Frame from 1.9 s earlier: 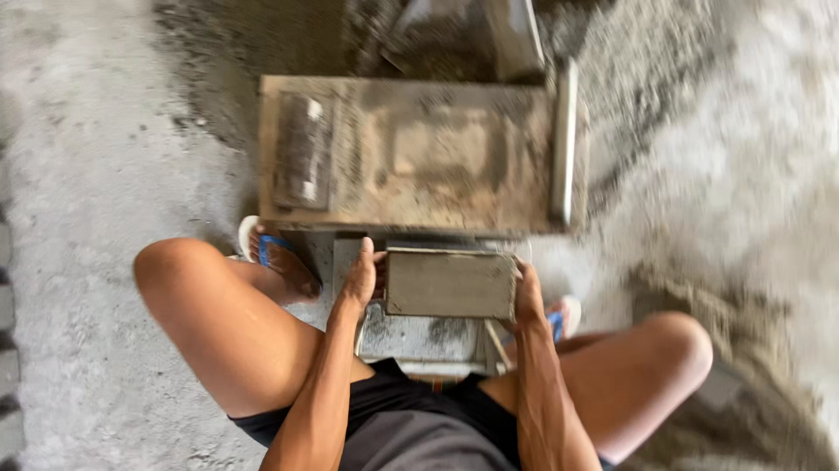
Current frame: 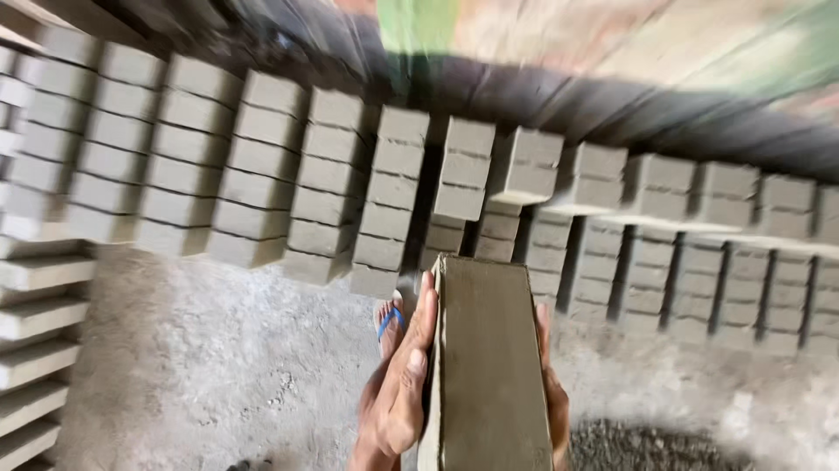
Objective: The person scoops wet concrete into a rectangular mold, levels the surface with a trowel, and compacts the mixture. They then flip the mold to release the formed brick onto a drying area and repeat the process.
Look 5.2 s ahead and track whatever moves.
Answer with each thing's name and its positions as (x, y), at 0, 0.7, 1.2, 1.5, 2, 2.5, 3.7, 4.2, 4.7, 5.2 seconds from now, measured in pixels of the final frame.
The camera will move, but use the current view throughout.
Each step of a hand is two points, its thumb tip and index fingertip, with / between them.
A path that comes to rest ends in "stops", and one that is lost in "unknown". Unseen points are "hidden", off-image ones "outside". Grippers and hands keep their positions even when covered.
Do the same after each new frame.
fresh concrete brick: (490, 366) (456, 223) (457, 225) (458, 227) (459, 221) (459, 221) hidden hidden hidden hidden
black riveted base plate: (431, 379) (448, 253) (450, 253) (451, 254) (445, 261) (546, 466) outside outside outside outside
left hand: (434, 365)/(441, 297) (428, 197)/(425, 191) (427, 198)/(424, 190) (427, 194)/(426, 189) (414, 244)/(418, 233) (517, 402)/(531, 379) outside outside outside outside
right hand: (549, 339)/(425, 274) (477, 211)/(471, 197) (483, 213)/(474, 202) (485, 218)/(473, 209) (468, 254)/(455, 249) outside outside outside outside outside

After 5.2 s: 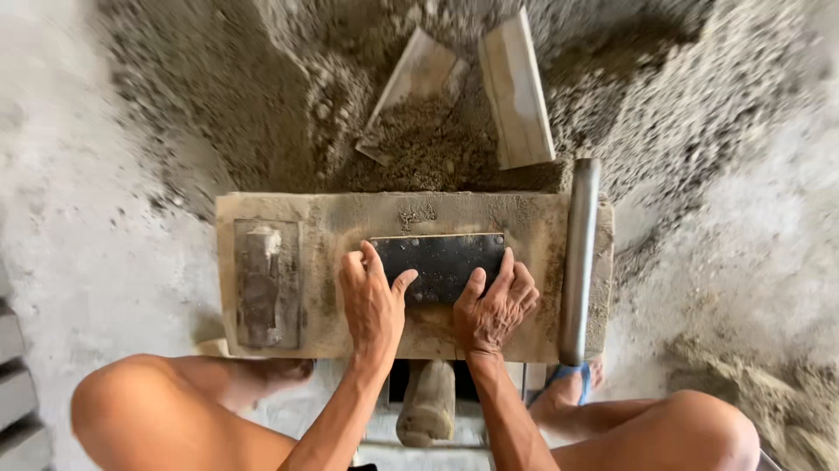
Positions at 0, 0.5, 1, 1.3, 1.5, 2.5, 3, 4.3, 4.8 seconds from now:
rectangular metal mold with handles: (439, 386) (439, 386) (439, 386) (443, 369) (442, 379) (447, 267) stops
metal scraper plate: (413, 92) (413, 92) (413, 92) (413, 92) (413, 92) (413, 92) (439, 80) (363, 18) (375, 71)
wide metal scraper plate: (516, 92) (516, 92) (516, 92) (516, 92) (516, 92) (516, 92) (511, 71) outside (509, 81)
left hand: (416, 275)/(367, 250) (363, 319)/(361, 315) (356, 382)/(352, 370) (368, 348)/(367, 357) (359, 369)/(358, 372) (310, 198)/(322, 199) (429, 97)/(425, 96) (353, 75)/(350, 61) (379, 108)/(381, 91)
right hand: (480, 275)/(509, 251) (558, 331)/(553, 339) (522, 378)/(527, 369) (518, 366)/(522, 357) (518, 376)/(527, 385) (587, 224)/(575, 238) (527, 60)/(534, 66) (510, 18)/(511, 16) (511, 110)/(510, 105)

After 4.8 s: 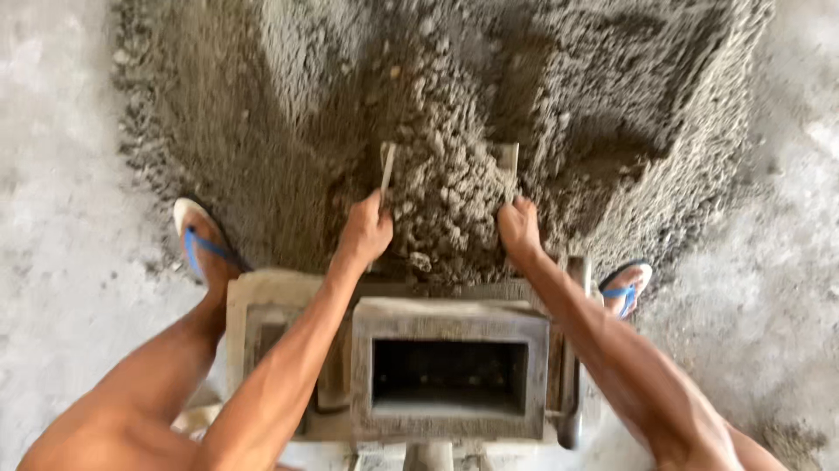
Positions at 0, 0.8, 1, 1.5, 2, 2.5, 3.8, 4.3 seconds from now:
rectangular metal mold with handles: (450, 373) (450, 373) (450, 373) (450, 373) (450, 373) (450, 373) (448, 414) (447, 443)
metal scraper plate: (385, 183) (386, 335) (401, 361) (445, 392) (384, 245) (337, 233) (371, 378) (430, 431)
wide metal scraper plate: (505, 183) (546, 279) (552, 323) outside (541, 302) (432, 263) (517, 428) outside
left hand: (390, 222)/(390, 202) (378, 349)/(372, 324) (387, 366)/(380, 355) (412, 368)/(438, 358) (391, 250)/(379, 225) (337, 240)/(333, 226) (381, 413)/(364, 373) (414, 433)/(446, 391)
right hand: (508, 213)/(506, 204) (542, 317)/(544, 300) (560, 371)/(566, 350) outside (569, 309)/(568, 302) (432, 262)/(435, 250) (544, 463)/(520, 419) outside

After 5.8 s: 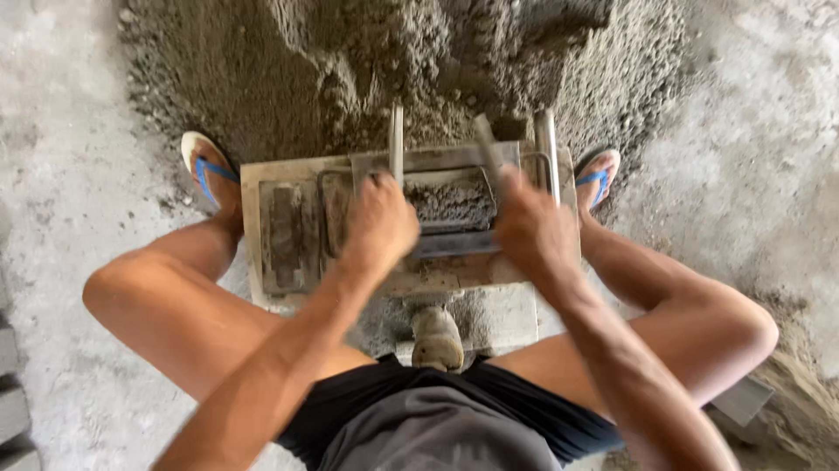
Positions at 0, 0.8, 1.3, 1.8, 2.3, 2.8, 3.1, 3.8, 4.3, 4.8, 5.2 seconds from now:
rectangular metal mold with handles: (439, 201) (436, 196) (436, 196) (439, 207) (437, 219) stops
metal scraper plate: (396, 164) (303, 206) (425, 53) (404, 92) stops
wide metal scraper plate: (496, 164) (562, 221) (473, 41) (487, 83) stops
wooden press block with handle: hidden (229, 354) (229, 354) (229, 354) (229, 354) (240, 368) (222, 358) (433, 213) (445, 211) (444, 217) (431, 220)
steel pipe: (548, 170) (548, 170) (548, 170) (548, 170) (548, 170) (548, 170) (548, 170) (548, 170) (561, 190) (693, 235) (501, 330)
left hand: (403, 222)/(388, 200) (307, 229)/(303, 235) (415, 78)/(410, 75) (325, 200)/(323, 206) (92, 245)/(102, 234) (248, 363)/(215, 366) (219, 367)/(190, 362) (481, 237)/(464, 188) (502, 236)/(490, 193) (500, 247)/(483, 197) (410, 270)/(395, 192)
right hand: (506, 223)/(495, 196) (570, 235)/(574, 255) (493, 75)/(495, 59) (546, 197)/(549, 185) (449, 150)/(442, 153) (168, 362)/(183, 363) (116, 358)/(106, 369) (549, 190)/(563, 189) (546, 195)/(558, 196) (697, 139)/(685, 148) (478, 248)/(478, 270)

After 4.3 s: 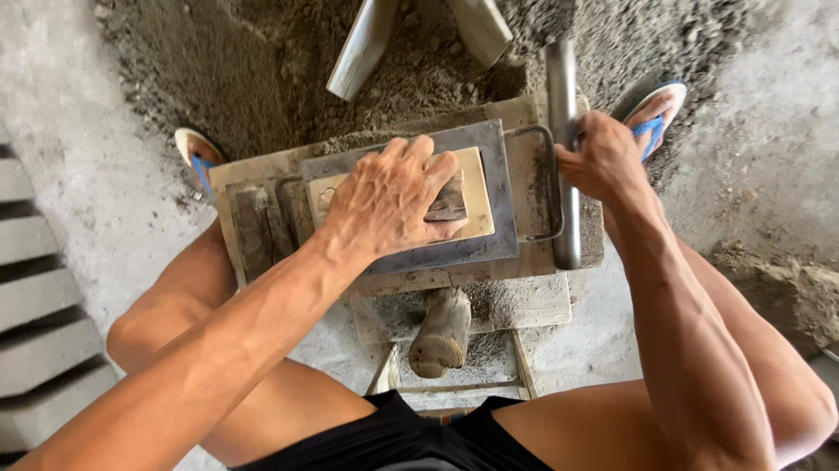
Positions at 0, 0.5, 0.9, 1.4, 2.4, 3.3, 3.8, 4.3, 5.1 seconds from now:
wooden press block with handle: (404, 203) (409, 211) (392, 219) (388, 224) (386, 213) (397, 217) outside (216, 338) hidden
steel pipe: (565, 154) (655, 374) (365, 456) (350, 421) (428, 259) (513, 165) (507, 172) stops
left hand: (464, 236)/(444, 182) (474, 243)/(441, 185) (369, 277)/(340, 187) (368, 275)/(339, 197) (367, 276)/(346, 196) (433, 243)/(421, 200) (106, 311)/(46, 286) (252, 324)/(214, 321) (387, 309)/(348, 260)
right hand: (554, 156)/(574, 154) (702, 111)/(685, 125) (386, 286)/(408, 300) (359, 290)/(380, 311) (400, 279)/(419, 285) (470, 227)/(451, 193) (107, 323)/(40, 277) (223, 358)/(207, 333) (387, 212)/(381, 173)

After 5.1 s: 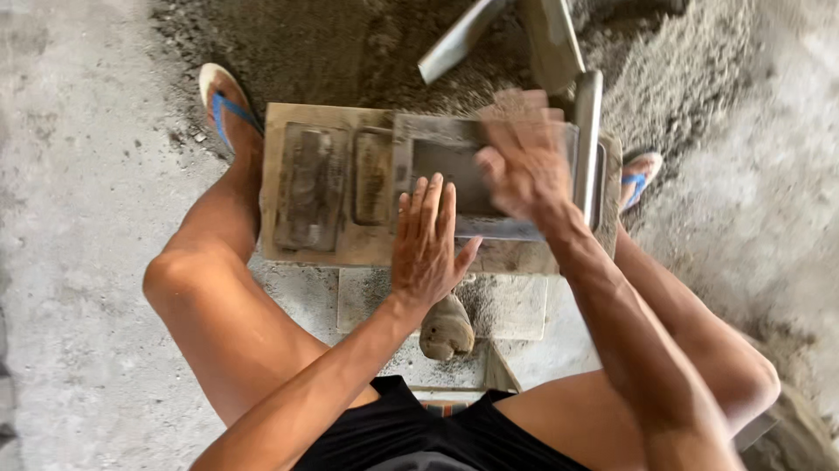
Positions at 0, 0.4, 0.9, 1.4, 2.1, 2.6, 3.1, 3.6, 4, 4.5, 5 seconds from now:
flat gray leveling trowel: (754, 429) (719, 414) (692, 402) (598, 392) (800, 435) (611, 227) (626, 158) (478, 171) (591, 157) (539, 152) (505, 161)
left hand: (479, 245)/(452, 194) (694, 203)/(684, 136) (817, 426)/(778, 396) (799, 440)/(763, 412) (781, 320)/(767, 295) (471, 148)/(469, 116) (424, 153)/(432, 118) (428, 161)/(431, 122) (446, 159)/(450, 119) (434, 155)/(437, 115) (364, 153)/(372, 107)
right hand: (491, 164)/(492, 131) (803, 351)/(800, 330) (708, 422)/(705, 423) (618, 391)/(607, 386) (794, 436)/(810, 452) (597, 262)/(614, 258) (611, 194)/(631, 188) (486, 182)/(543, 138) (588, 168)/(634, 138) (557, 157)/(570, 138) (500, 178)/(529, 179)

